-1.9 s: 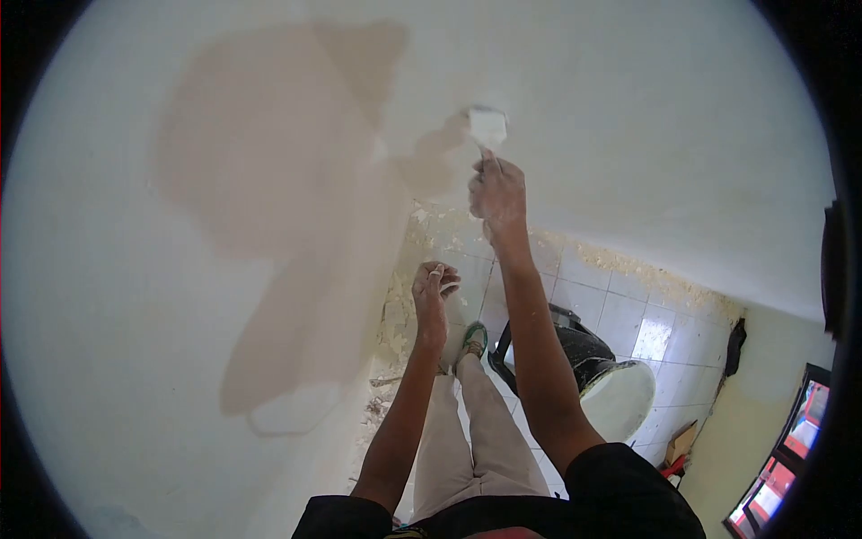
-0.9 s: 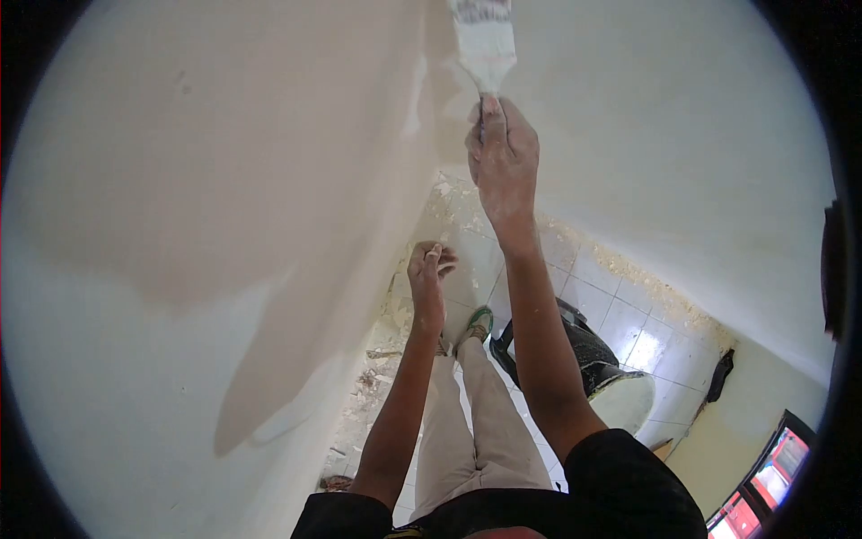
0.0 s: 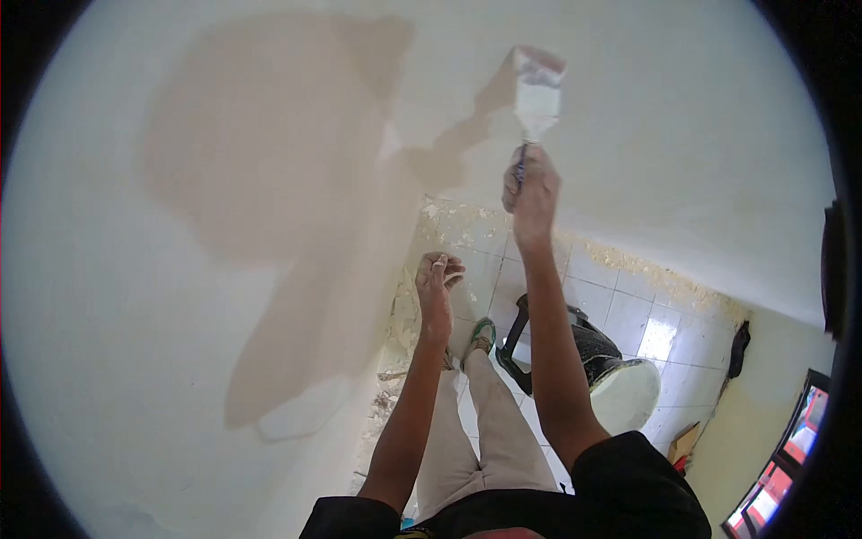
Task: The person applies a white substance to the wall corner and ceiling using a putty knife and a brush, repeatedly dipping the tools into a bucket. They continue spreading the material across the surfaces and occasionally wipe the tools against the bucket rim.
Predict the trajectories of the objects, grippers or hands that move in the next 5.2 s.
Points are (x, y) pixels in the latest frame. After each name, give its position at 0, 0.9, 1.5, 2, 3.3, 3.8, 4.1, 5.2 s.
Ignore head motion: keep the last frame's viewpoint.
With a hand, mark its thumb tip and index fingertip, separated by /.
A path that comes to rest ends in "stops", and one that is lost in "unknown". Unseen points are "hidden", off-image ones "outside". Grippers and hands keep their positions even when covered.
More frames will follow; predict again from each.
paintbrush with blue handle: (536, 108) (623, 172) (769, 197) (698, 197) (659, 282) (655, 431) (630, 423) (614, 381)
left hand: (442, 259)/(448, 260) (515, 268)/(520, 269) (558, 274)/(560, 275) (574, 284)/(577, 287) (548, 363)/(550, 363) (557, 398)/(559, 397) (593, 401)/(591, 394) (601, 392)/(595, 389)
right hand: (537, 148)/(515, 170) (618, 197)/(599, 206) (752, 225)/(731, 237) (697, 217)/(677, 235) (649, 306)/(648, 300) (654, 447)/(643, 453) (642, 425)/(646, 427) (600, 396)/(599, 396)

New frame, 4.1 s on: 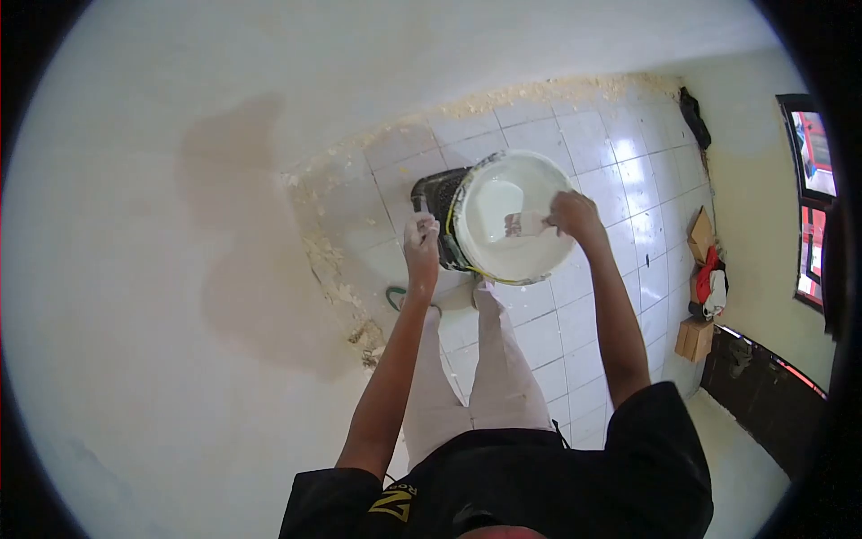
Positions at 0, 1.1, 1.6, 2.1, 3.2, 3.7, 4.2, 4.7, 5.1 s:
paintbrush with blue handle: (531, 224) (511, 200) (494, 229) (529, 223) outside outside (303, 11) outside (294, 30)
left hand: (434, 224)/(431, 220) (458, 212)/(452, 214) (457, 214)/(452, 214) (438, 220)/(447, 220) (326, 170)/(337, 172) (325, 167)/(334, 167) (311, 169)/(321, 169) stops
right hand: (548, 217)/(559, 217) (506, 223)/(506, 224) (510, 230)/(515, 227) (550, 234)/(546, 242) outside outside/(337, 8) (305, 31)/(313, 34) outside (301, 47)/(307, 52)

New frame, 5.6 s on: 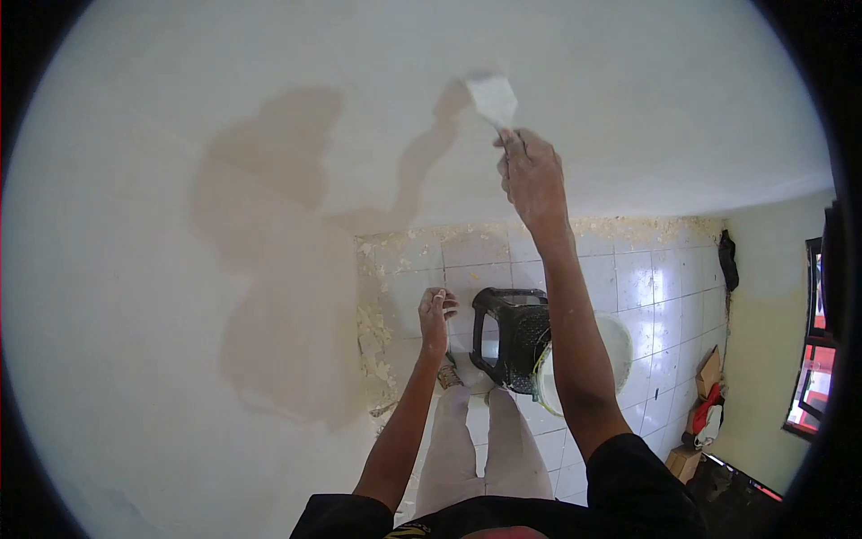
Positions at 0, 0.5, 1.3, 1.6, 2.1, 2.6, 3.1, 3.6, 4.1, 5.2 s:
paintbrush with blue handle: (496, 104) (476, 189) (466, 192) (494, 118) (508, 194) (642, 72) (627, 340) (627, 359) (627, 404) (646, 439)
left hand: (442, 292)/(448, 294) (441, 283)/(446, 289) (432, 284)/(438, 292) (426, 284)/(432, 291) (438, 277)/(444, 286) (485, 287)/(495, 286) (569, 376)/(573, 370) (598, 389)/(597, 386) (588, 456)/(588, 448) (586, 464)/(589, 452)
right hand: (503, 135)/(502, 150) (477, 201)/(477, 212) (468, 215)/(474, 215) (496, 150)/(502, 161) (507, 208)/(510, 222) (646, 120)/(624, 149) (629, 365)/(620, 375) (633, 379)/(627, 381) (629, 419)/(624, 420) (648, 453)/(646, 452)

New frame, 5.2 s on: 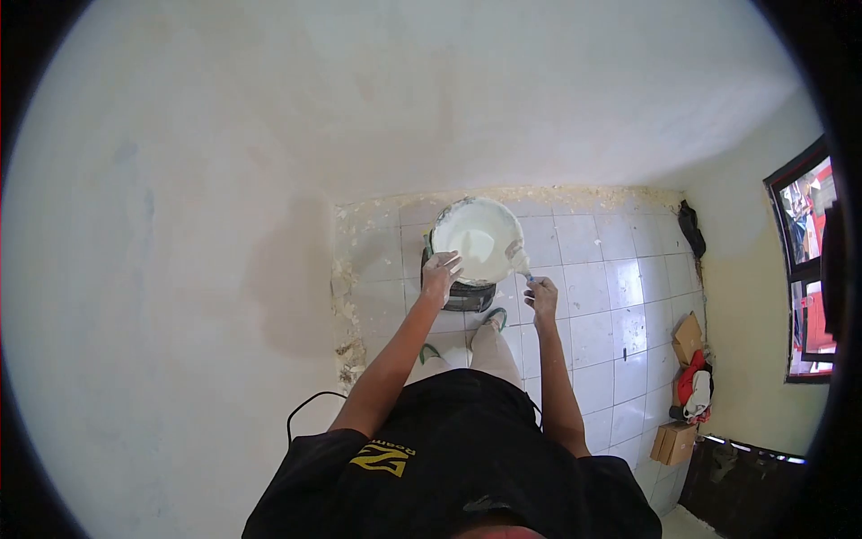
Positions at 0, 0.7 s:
paintbrush with blue handle: (520, 263) (495, 231)
left hand: (453, 268)/(451, 255) (434, 241)/(425, 238)
right hand: (530, 282)/(529, 282) (505, 230)/(506, 234)

